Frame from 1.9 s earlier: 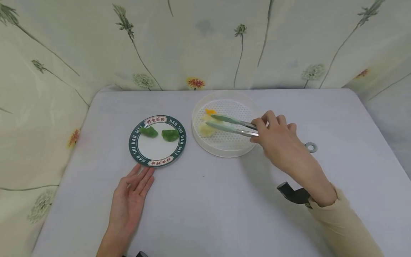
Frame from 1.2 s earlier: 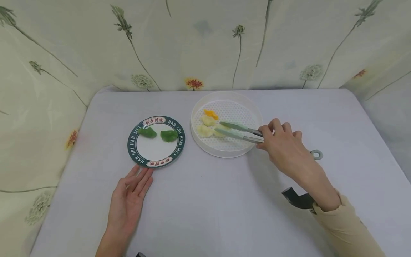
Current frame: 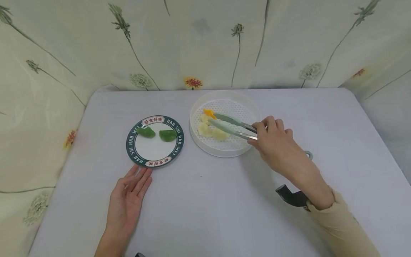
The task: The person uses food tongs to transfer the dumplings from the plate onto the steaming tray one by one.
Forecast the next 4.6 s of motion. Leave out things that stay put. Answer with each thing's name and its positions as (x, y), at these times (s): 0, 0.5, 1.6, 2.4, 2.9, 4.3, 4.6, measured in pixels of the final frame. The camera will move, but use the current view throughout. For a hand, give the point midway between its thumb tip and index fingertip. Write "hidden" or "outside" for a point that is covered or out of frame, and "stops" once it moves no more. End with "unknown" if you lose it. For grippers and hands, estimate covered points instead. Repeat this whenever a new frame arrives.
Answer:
green-tipped metal tongs: (253, 133) (224, 134) (198, 136) (198, 137) (214, 131) (204, 135) (205, 134)
green dumpling: (168, 136) (168, 136) (168, 136) (168, 137) (179, 127) (171, 138) (172, 138)
right hand: (260, 136) (234, 137) (209, 139) (209, 141) (225, 134) (214, 137) (215, 136)

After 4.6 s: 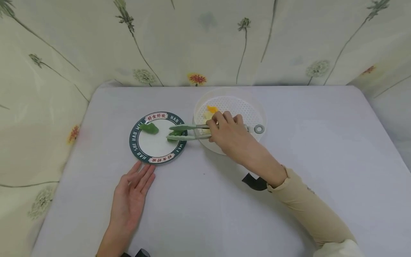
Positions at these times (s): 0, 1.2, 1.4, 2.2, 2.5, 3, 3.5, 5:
green-tipped metal tongs: (209, 131) (210, 135) (215, 131) (209, 131) (206, 135) (208, 137) (205, 138) (239, 128)
green dumpling: (175, 135) (174, 139) (176, 137) (176, 137) (172, 137) (173, 136) (171, 137) (200, 120)
right hand: (219, 134) (220, 136) (224, 134) (219, 132) (218, 136) (217, 139) (215, 139) (245, 130)

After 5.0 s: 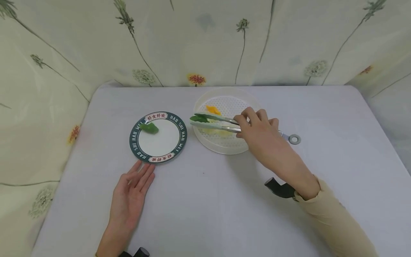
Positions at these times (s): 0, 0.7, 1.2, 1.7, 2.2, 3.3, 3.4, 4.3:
green-tipped metal tongs: (238, 127) (263, 129) (264, 129) (265, 129) (266, 129) (242, 128) (237, 126) (191, 132)
green dumpling: (199, 119) (228, 118) (229, 118) (229, 119) (229, 120) (226, 122) stops
right hand: (244, 129) (267, 130) (268, 129) (269, 131) (268, 131) (248, 131) (242, 130) (200, 133)

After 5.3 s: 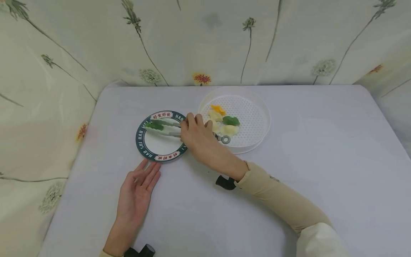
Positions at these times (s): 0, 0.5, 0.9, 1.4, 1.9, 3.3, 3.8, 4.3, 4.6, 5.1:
green-tipped metal tongs: (184, 131) (184, 132) (191, 132) (204, 127) (232, 118) (267, 124) (266, 125) (242, 137) (226, 144) (207, 153)
green dumpling: (155, 126) (155, 126) (160, 126) (171, 119) (196, 104) (233, 110) stops
right hand: (194, 133) (197, 131) (203, 131) (212, 130) (240, 120) (271, 124) (268, 126) (246, 136) (231, 145) (213, 154)

